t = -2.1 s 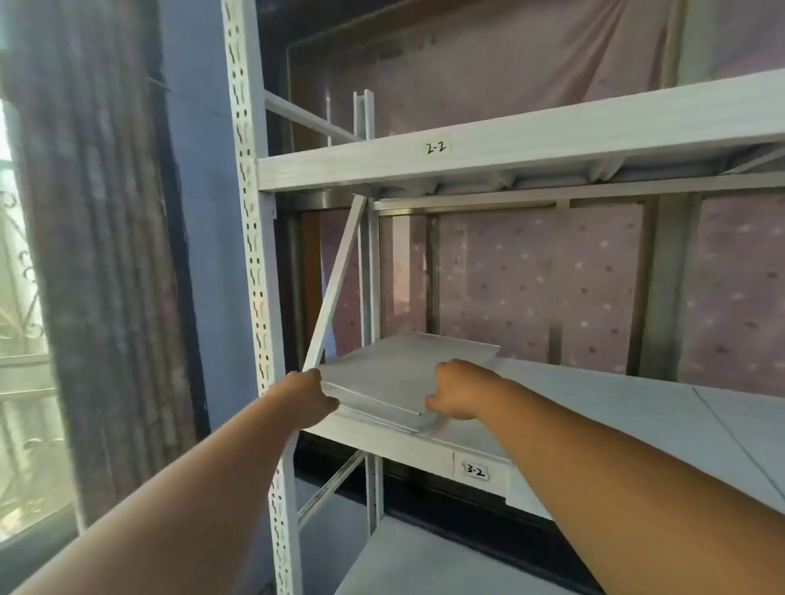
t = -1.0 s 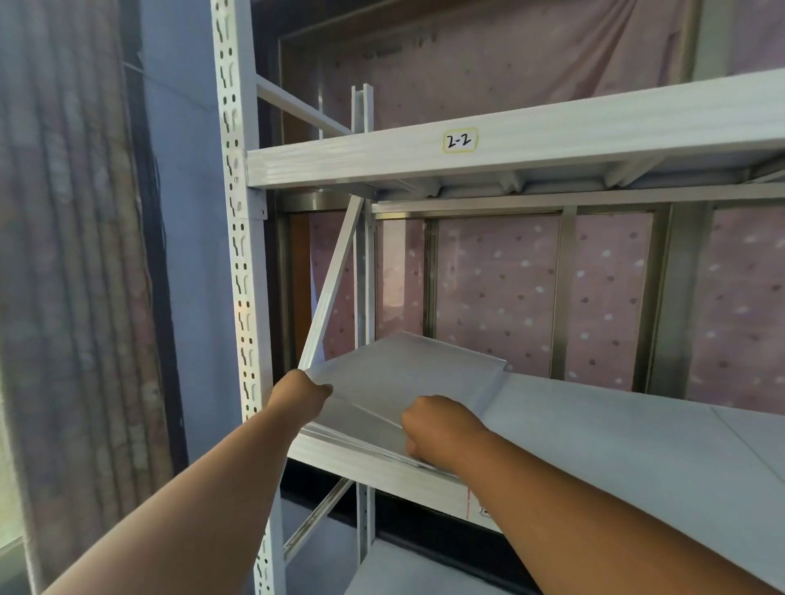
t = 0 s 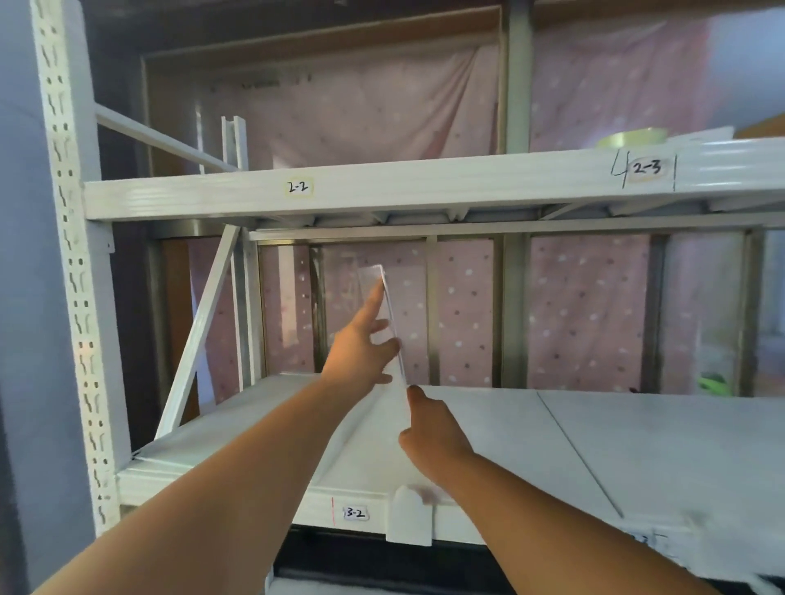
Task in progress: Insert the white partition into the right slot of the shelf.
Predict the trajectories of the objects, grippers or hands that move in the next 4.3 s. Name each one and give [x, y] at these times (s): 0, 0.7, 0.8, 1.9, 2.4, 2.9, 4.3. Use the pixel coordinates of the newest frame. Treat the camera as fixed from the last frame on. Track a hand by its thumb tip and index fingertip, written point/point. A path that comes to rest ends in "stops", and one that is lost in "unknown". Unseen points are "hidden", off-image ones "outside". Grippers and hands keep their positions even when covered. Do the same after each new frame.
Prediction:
white translucent partition panel: [383, 347] [534, 346] [565, 343] outside outside outside outside
left hand: [401, 337]/[378, 270] [561, 332]/[555, 246] unknown
right hand: [415, 426]/[404, 397] [567, 433]/[577, 430] [597, 433]/[604, 426] outside outside outside outside

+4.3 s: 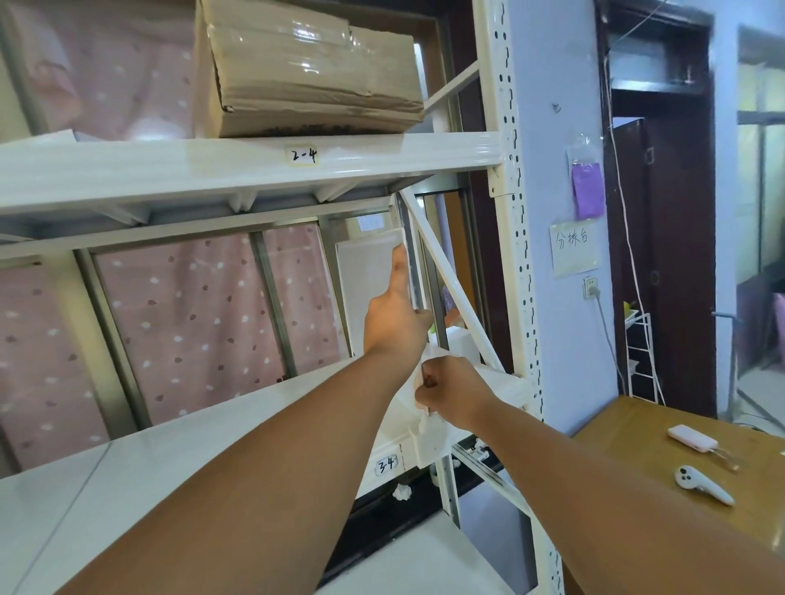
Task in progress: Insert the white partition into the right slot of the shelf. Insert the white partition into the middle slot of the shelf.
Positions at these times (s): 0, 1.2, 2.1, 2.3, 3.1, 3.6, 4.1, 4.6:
left hand: [420, 310]/[395, 243] [373, 342]/[313, 302] [20, 468]/outside outside unknown
right hand: [428, 395]/[433, 399] [389, 388]/[420, 350] [124, 460]/[216, 388] outside/[104, 404] outside unknown

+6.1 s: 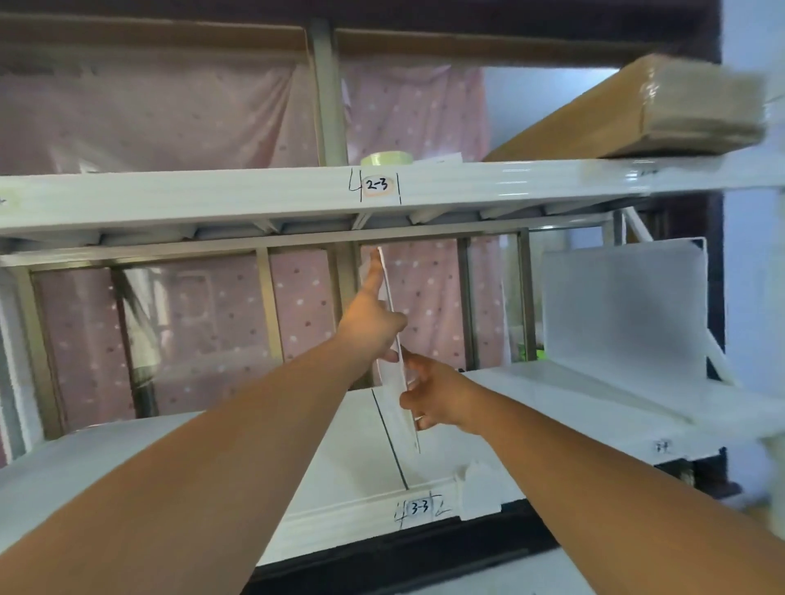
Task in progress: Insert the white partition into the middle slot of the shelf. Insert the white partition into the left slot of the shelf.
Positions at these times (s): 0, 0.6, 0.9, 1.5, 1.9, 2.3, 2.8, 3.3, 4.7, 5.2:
white translucent partition panel: [390, 343] [454, 343] [454, 342] [450, 347] [448, 344] [446, 345] [451, 348] [446, 351] [289, 385] [289, 385]
left hand: [397, 325]/[373, 250] [469, 326]/[451, 251] [466, 323]/[443, 245] [461, 324]/[442, 248] [466, 328]/[446, 251] [466, 337]/[453, 253] [470, 344]/[456, 262] [464, 348]/[449, 265] [209, 436]/[166, 373] outside
right hand: [402, 402]/[391, 350] [468, 408]/[455, 365] [466, 407]/[454, 360] [464, 408]/[449, 362] [464, 410]/[452, 367] [466, 418]/[450, 382] [466, 422]/[453, 386] [466, 423]/[452, 395] [278, 411]/[316, 325] [85, 514]/[149, 424]

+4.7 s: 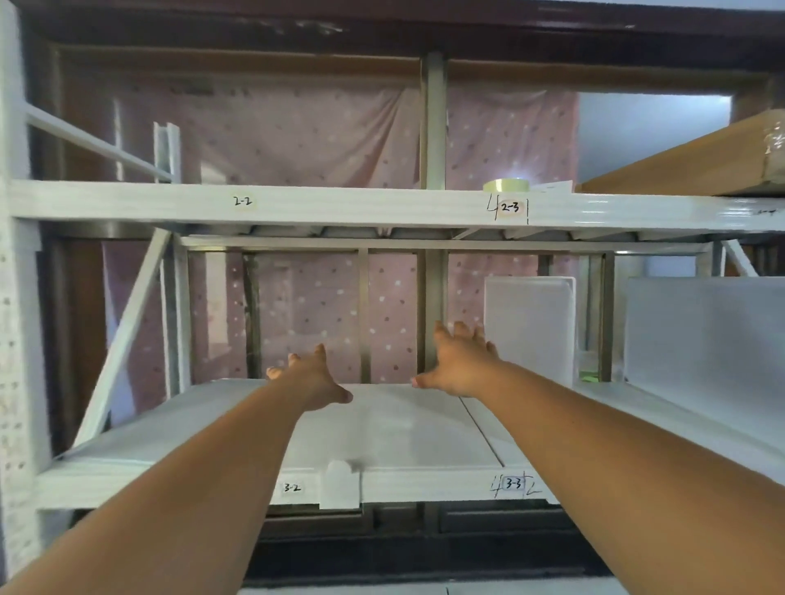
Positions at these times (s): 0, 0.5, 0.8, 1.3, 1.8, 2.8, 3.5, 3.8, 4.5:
white translucent partition panel: [172, 423] [172, 423] [172, 423] [159, 418] [188, 413] [356, 339] [346, 352] stops
left hand: [351, 393]/[317, 340] [177, 467]/[155, 420] [84, 518]/[58, 469] [62, 535]/[25, 485] [138, 453]/[89, 467] [345, 361]/[338, 302] [349, 365]/[343, 302] [350, 365]/[344, 302] [352, 368]/[350, 307]
right hand: [410, 380]/[439, 317] [270, 432]/[302, 378] [192, 465]/[226, 411] [175, 490]/[200, 461] [184, 467]/[193, 451] [332, 401]/[341, 350] [330, 413]/[331, 367] [331, 413]/[328, 367] [339, 411]/[333, 386]

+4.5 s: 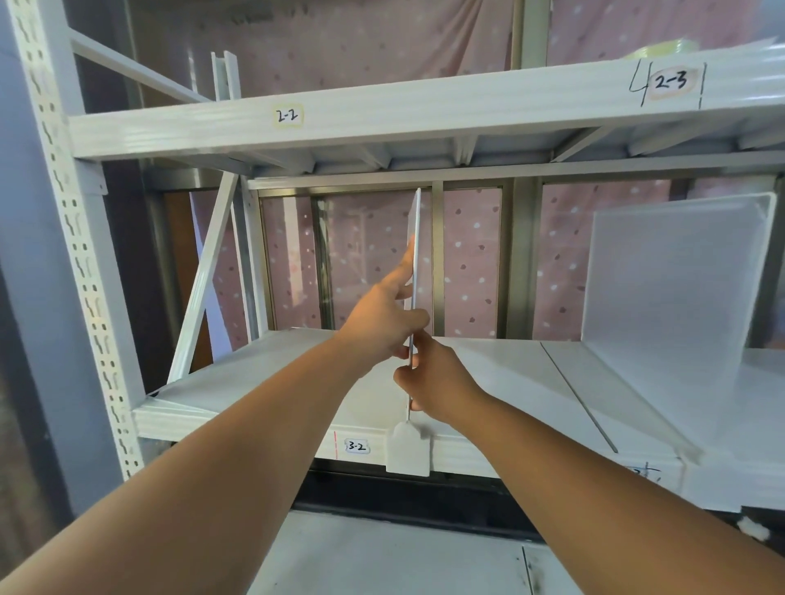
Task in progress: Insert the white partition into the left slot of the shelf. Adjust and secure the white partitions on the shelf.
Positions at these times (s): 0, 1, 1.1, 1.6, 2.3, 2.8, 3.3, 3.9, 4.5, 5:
white translucent partition panel: [413, 301] [413, 302] [415, 301] [415, 307] [415, 307] [412, 302] [401, 295] [389, 295] [374, 292] [365, 299]
white plastic partition clip: [408, 449] [408, 449] [408, 449] [408, 449] [408, 451] [407, 448] [389, 446] [372, 445] [353, 442] [349, 446]
left hand: [421, 321]/[419, 247] [417, 333]/[420, 274] [419, 335]/[422, 281] [378, 387]/[367, 368] [411, 476]/[446, 481] [413, 466]/[431, 461] [391, 467]/[406, 455] [375, 464]/[391, 454] [353, 462]/[371, 458] [385, 477]/[434, 487]
right hand: [407, 369]/[400, 341] [403, 382]/[404, 340] [402, 384]/[403, 339] [399, 414]/[427, 360] [414, 436]/[457, 424] [415, 432]/[455, 433] [393, 432]/[440, 417] [378, 430]/[429, 415] [357, 429]/[413, 416] [407, 422]/[456, 443]

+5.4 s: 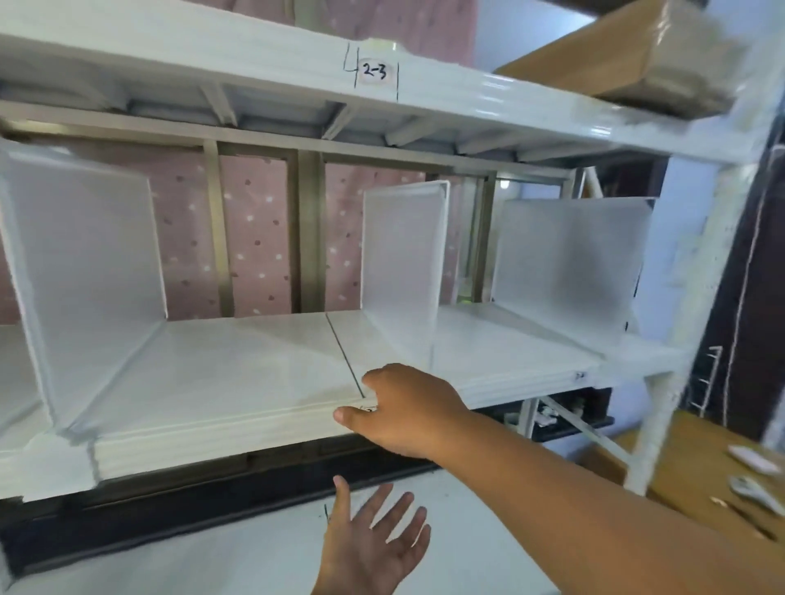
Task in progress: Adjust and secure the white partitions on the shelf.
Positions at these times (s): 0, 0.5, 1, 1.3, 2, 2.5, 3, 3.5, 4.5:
white translucent partition panel: [402, 264] [402, 264] [402, 264] [403, 266] [385, 266] [378, 268] [380, 284] stops
white plastic partition clip: [426, 403] [426, 403] [427, 402] [425, 402] [405, 405] [398, 407] [393, 413] stops
left hand: [348, 461]/[404, 488] [403, 424]/[448, 435] [387, 416]/[439, 423] [385, 416]/[439, 416] [385, 422]/[416, 418] [378, 425]/[404, 414] [468, 427]/[508, 446] [570, 393]/[609, 414] [567, 378]/[605, 385]
right hand: [337, 408]/[368, 388] [452, 401]/[467, 375] [440, 404]/[433, 381] [438, 404]/[439, 384] [409, 415]/[450, 389] [399, 413]/[447, 393] [519, 384]/[525, 359] [637, 385]/[646, 359] [607, 374]/[608, 345]

